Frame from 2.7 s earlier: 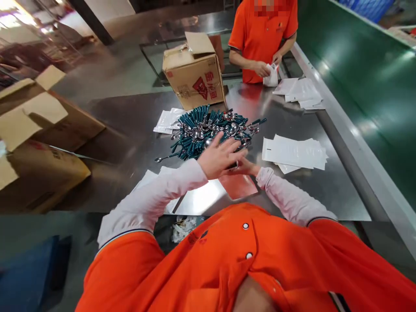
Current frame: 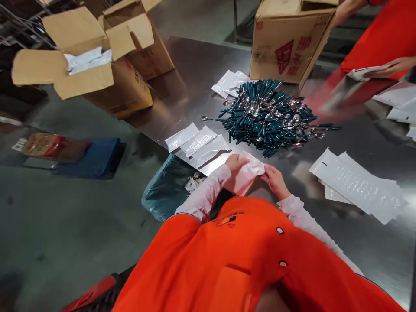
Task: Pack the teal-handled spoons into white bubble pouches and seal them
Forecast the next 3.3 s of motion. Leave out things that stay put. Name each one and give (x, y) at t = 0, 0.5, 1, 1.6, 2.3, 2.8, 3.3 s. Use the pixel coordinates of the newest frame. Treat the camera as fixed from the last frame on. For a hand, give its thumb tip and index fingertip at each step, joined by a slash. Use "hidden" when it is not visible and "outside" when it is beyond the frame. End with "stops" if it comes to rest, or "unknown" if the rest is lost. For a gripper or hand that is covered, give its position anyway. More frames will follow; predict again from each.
white bubble pouch: (246, 174) (216, 151) (205, 147) stops
bundle of teal-handled spoons: hidden hidden hidden hidden (275, 123) (289, 110) (287, 143)
left hand: (250, 163)/(247, 166) (219, 155)/(208, 144) unknown
right hand: (262, 166)/(260, 167) (259, 183)/(260, 183) (261, 178)/(262, 179) (288, 135)/(283, 125) (279, 132)/(275, 126) (287, 116)/(285, 112) (281, 138)/(283, 137)

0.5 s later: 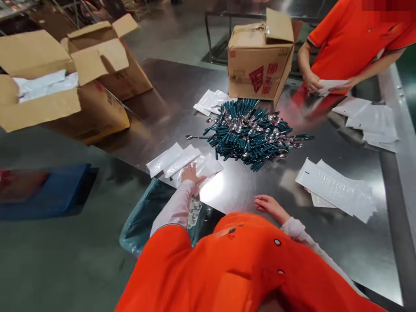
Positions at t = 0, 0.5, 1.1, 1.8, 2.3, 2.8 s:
white bubble pouch: (205, 171) (193, 168) stops
bundle of teal-handled spoons: hidden hidden hidden (259, 138) (270, 126) (273, 159)
right hand: (253, 201)/(254, 200) (254, 195)/(254, 195) (272, 149)/(266, 139) (264, 146)/(259, 140) (268, 132)/(267, 128) (268, 155)/(269, 153)

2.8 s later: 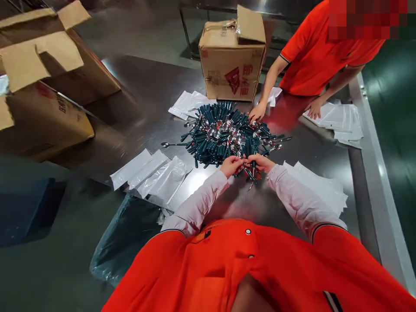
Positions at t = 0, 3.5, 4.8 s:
bundle of teal-handled spoons: (250, 168) (219, 193) (238, 206)
left hand: (248, 159)/(241, 164) (226, 197)/(224, 194) (246, 212)/(241, 208)
right hand: (245, 163)/(246, 162) (227, 197)/(232, 189) (232, 195)/(229, 187)

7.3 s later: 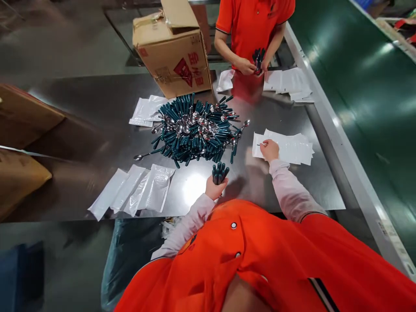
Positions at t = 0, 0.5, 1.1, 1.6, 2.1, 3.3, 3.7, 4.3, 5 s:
bundle of teal-handled spoons: hidden hidden (216, 181) (207, 183) (212, 171) hidden hidden hidden hidden
white bubble pouch: (281, 148) (262, 154) (244, 166) (238, 169) (221, 190) (220, 192) (220, 186) (222, 187) (173, 187)
right hand: (258, 145)/(259, 145) (245, 161)/(245, 160) (227, 181)/(223, 178) (216, 182)/(212, 178) (208, 182)/(207, 176) (220, 176)/(217, 174) (226, 170)/(225, 172) (230, 172)/(232, 170) (227, 175)/(228, 173)

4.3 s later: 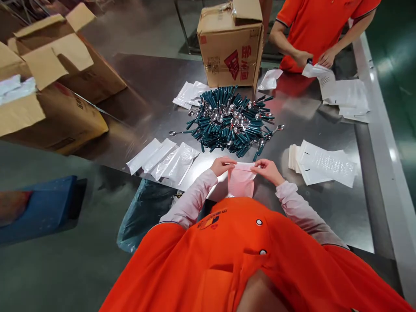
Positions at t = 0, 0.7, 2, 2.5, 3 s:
white bubble pouch: (241, 179) (196, 167) (176, 163) stops
left hand: (235, 166)/(236, 161) (200, 158)/(190, 148) (222, 109)/(218, 110) (224, 107)/(215, 105) unknown

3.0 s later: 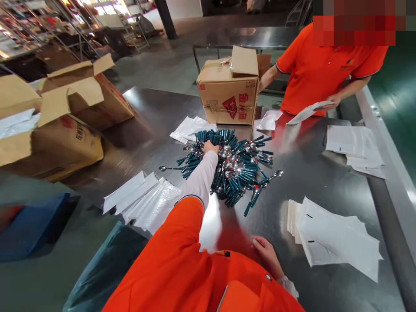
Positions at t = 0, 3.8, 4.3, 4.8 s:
bundle of teal-handled spoons: hidden (228, 256) (220, 235) (215, 219)
right hand: (252, 240)/(252, 240) (230, 251)/(240, 260) unknown

